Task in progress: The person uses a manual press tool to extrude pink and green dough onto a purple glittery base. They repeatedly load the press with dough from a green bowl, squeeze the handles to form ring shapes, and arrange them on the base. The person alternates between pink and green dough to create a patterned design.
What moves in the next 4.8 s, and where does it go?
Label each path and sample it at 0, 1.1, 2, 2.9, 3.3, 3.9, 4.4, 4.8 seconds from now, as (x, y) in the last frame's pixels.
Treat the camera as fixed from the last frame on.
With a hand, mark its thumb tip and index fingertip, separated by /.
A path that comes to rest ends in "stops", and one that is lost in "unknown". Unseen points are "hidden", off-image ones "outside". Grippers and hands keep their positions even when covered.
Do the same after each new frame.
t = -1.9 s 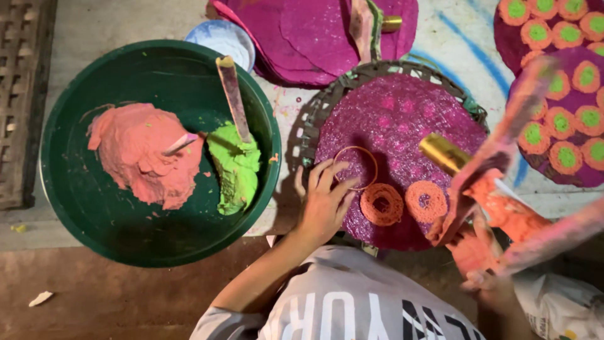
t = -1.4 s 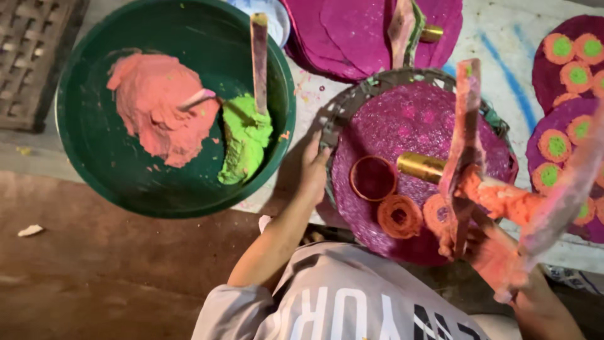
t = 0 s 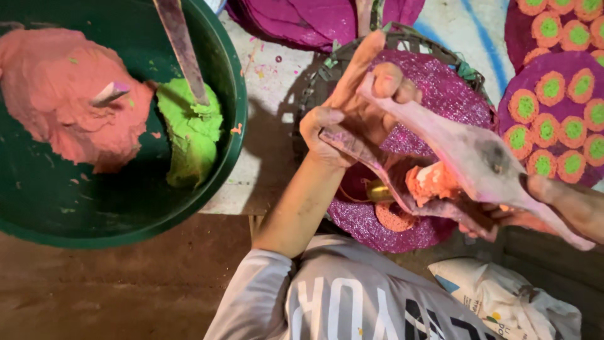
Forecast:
wooden dough press with brass nozzle and pink dough: (439, 175) (391, 156) (419, 148) (458, 144) (412, 136) (343, 84) (356, 62) (364, 72)
thin orange guide ring: (357, 182) (357, 182) (347, 174) (342, 129) (336, 121) (326, 108) stops
left hand: (335, 123)/(371, 69) (277, 74)/(315, 74) (335, 128)/(350, 124) (344, 163)/(327, 87) (306, 72)/(363, 33) (237, 25)/(252, 22) outside (269, 6)/(285, 12)
right hand: (533, 182)/(478, 204) (444, 177)/(430, 210) (482, 177)/(478, 212) (519, 197)/(454, 164) (467, 154)/(420, 169) (384, 86)/(398, 133) (393, 77)/(396, 109) (401, 77)/(411, 120)

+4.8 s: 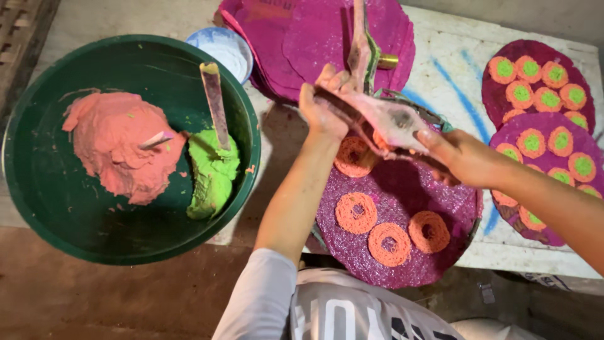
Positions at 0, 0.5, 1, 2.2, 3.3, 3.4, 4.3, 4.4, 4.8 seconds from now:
wooden dough press with brass nozzle and pink dough: (387, 127) (388, 123) (456, 137) (436, 189) (402, 164) (413, 168) (519, 185) (529, 201) (569, 264)
thin orange guide ring: (356, 155) (350, 164) (356, 176) hidden (393, 186) (393, 186) (394, 196) stops
left hand: (310, 76)/(323, 81) (334, 106)/(356, 122) (361, 190)/(335, 135) (353, 107)/(393, 121) (328, 102)/(343, 121) (344, 106)/(357, 124) (398, 221)/(394, 158) (396, 222)/(395, 159) (401, 221)/(399, 160)
right hand: (419, 133)/(427, 169) (425, 140)/(418, 159) (498, 183)/(439, 165) (477, 192)/(456, 226) (432, 173)/(433, 193) (446, 174)/(450, 197) (543, 233)/(495, 233) (544, 254)/(492, 248) (574, 321)/(518, 300)

